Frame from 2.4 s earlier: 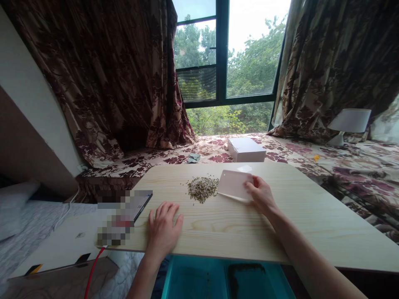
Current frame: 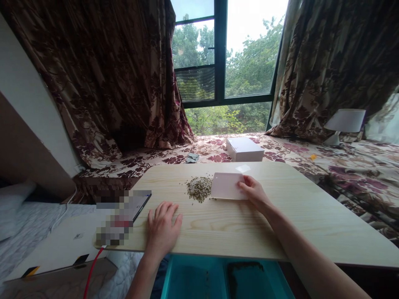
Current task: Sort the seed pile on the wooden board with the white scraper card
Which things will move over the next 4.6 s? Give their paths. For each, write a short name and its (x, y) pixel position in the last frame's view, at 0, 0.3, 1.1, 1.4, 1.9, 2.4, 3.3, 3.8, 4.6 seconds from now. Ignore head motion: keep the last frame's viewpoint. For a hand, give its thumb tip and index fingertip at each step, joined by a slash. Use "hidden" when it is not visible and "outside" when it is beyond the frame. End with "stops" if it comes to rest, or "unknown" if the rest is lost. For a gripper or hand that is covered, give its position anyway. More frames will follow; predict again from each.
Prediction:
white plastic scraper card: (229, 186) (225, 184) (239, 244) (236, 200) (218, 185) (218, 189) (222, 187) (220, 192) (219, 193)
right hand: (238, 182)/(236, 178) (232, 180)/(230, 176) (243, 222)/(241, 220) (245, 191)/(243, 186) (227, 182)/(226, 177) (229, 185)/(228, 180) (232, 184)/(232, 179) (230, 187)/(228, 182) (229, 187)/(227, 183)

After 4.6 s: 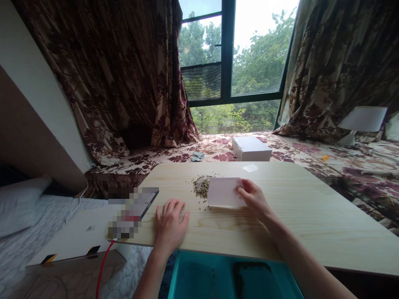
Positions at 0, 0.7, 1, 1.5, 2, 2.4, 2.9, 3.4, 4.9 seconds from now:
white plastic scraper card: (226, 193) (206, 192) (203, 195) (203, 195) (221, 228) (235, 222) (242, 180) (242, 182) (241, 188)
left hand: (185, 210)/(186, 204) (179, 206)/(183, 200) (177, 203)/(181, 200) (179, 204)/(183, 202) (180, 204)/(183, 202) (181, 205)/(183, 202) (185, 210)/(185, 204) stops
right hand: (236, 187)/(234, 182) (216, 184)/(214, 180) (212, 187)/(211, 183) (211, 186)/(210, 183) (226, 209)/(223, 205) (244, 205)/(240, 202) (253, 178)/(253, 173) (253, 179)/(253, 175) (252, 184)/(249, 178)

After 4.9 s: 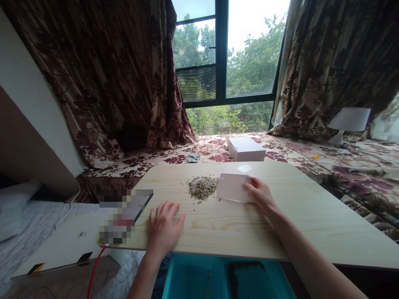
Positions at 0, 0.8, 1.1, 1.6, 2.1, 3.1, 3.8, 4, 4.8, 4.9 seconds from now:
white plastic scraper card: (235, 188) (248, 237) (235, 185) (232, 186) (230, 188) (223, 186) (219, 188) (216, 190) (214, 187) (214, 187)
right hand: (245, 184)/(243, 178) (252, 216)/(249, 214) (245, 180)/(244, 176) (242, 182)/(241, 177) (241, 183)/(239, 178) (232, 181)/(231, 178) (229, 182)/(227, 179) (226, 184)/(225, 181) stops

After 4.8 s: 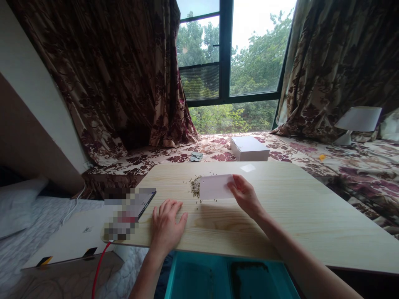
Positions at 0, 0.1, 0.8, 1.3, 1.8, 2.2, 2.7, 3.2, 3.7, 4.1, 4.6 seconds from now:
white plastic scraper card: (218, 187) (217, 187) (201, 190) (204, 198) (218, 201) (238, 186) (245, 188) (235, 186) (232, 185) (233, 186) (226, 192)
left hand: (183, 212)/(183, 204) (184, 212)/(183, 204) (173, 209)/(180, 202) (170, 208)/(175, 198) (172, 208)/(177, 200) (173, 209)/(178, 202) stops
right hand: (228, 182)/(228, 179) (227, 182)/(227, 180) (212, 183)/(211, 180) (216, 197)/(217, 199) (231, 200)/(231, 200) (251, 185)/(251, 182) (257, 184)/(255, 180) (246, 182)/(245, 178) (241, 181)/(240, 177) (241, 182)/(240, 179) (234, 185)/(234, 184)

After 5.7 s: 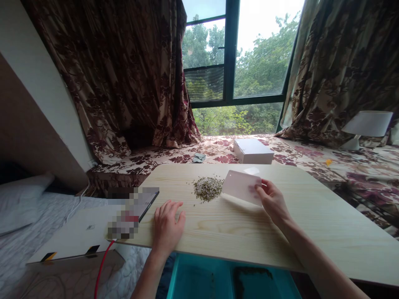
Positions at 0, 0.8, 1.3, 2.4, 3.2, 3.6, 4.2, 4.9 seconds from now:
white plastic scraper card: (242, 188) (242, 189) (239, 190) (241, 193) (225, 215) (229, 208) (221, 190) (219, 191)
right hand: (253, 182)/(253, 179) (254, 184)/(255, 181) (250, 185)/(251, 183) (253, 188)/(254, 184) (237, 207)/(235, 204) (242, 203)/(241, 200) (231, 183)/(232, 183) (231, 186)/(229, 184)

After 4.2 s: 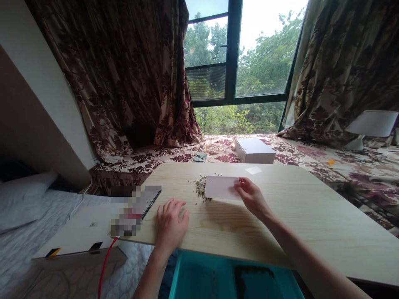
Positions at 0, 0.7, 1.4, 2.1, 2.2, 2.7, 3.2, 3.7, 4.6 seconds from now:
white plastic scraper card: (223, 189) (221, 190) (226, 190) (229, 187) (227, 190) (219, 186) (214, 189) (218, 200) (209, 191)
right hand: (233, 182)/(234, 182) (233, 185)/(232, 183) (236, 184)/(235, 182) (241, 183)/(239, 180) (239, 185)/(237, 181) (229, 181)/(228, 178) (225, 183)/(224, 181) (227, 190)/(225, 189) (220, 187)/(220, 187)

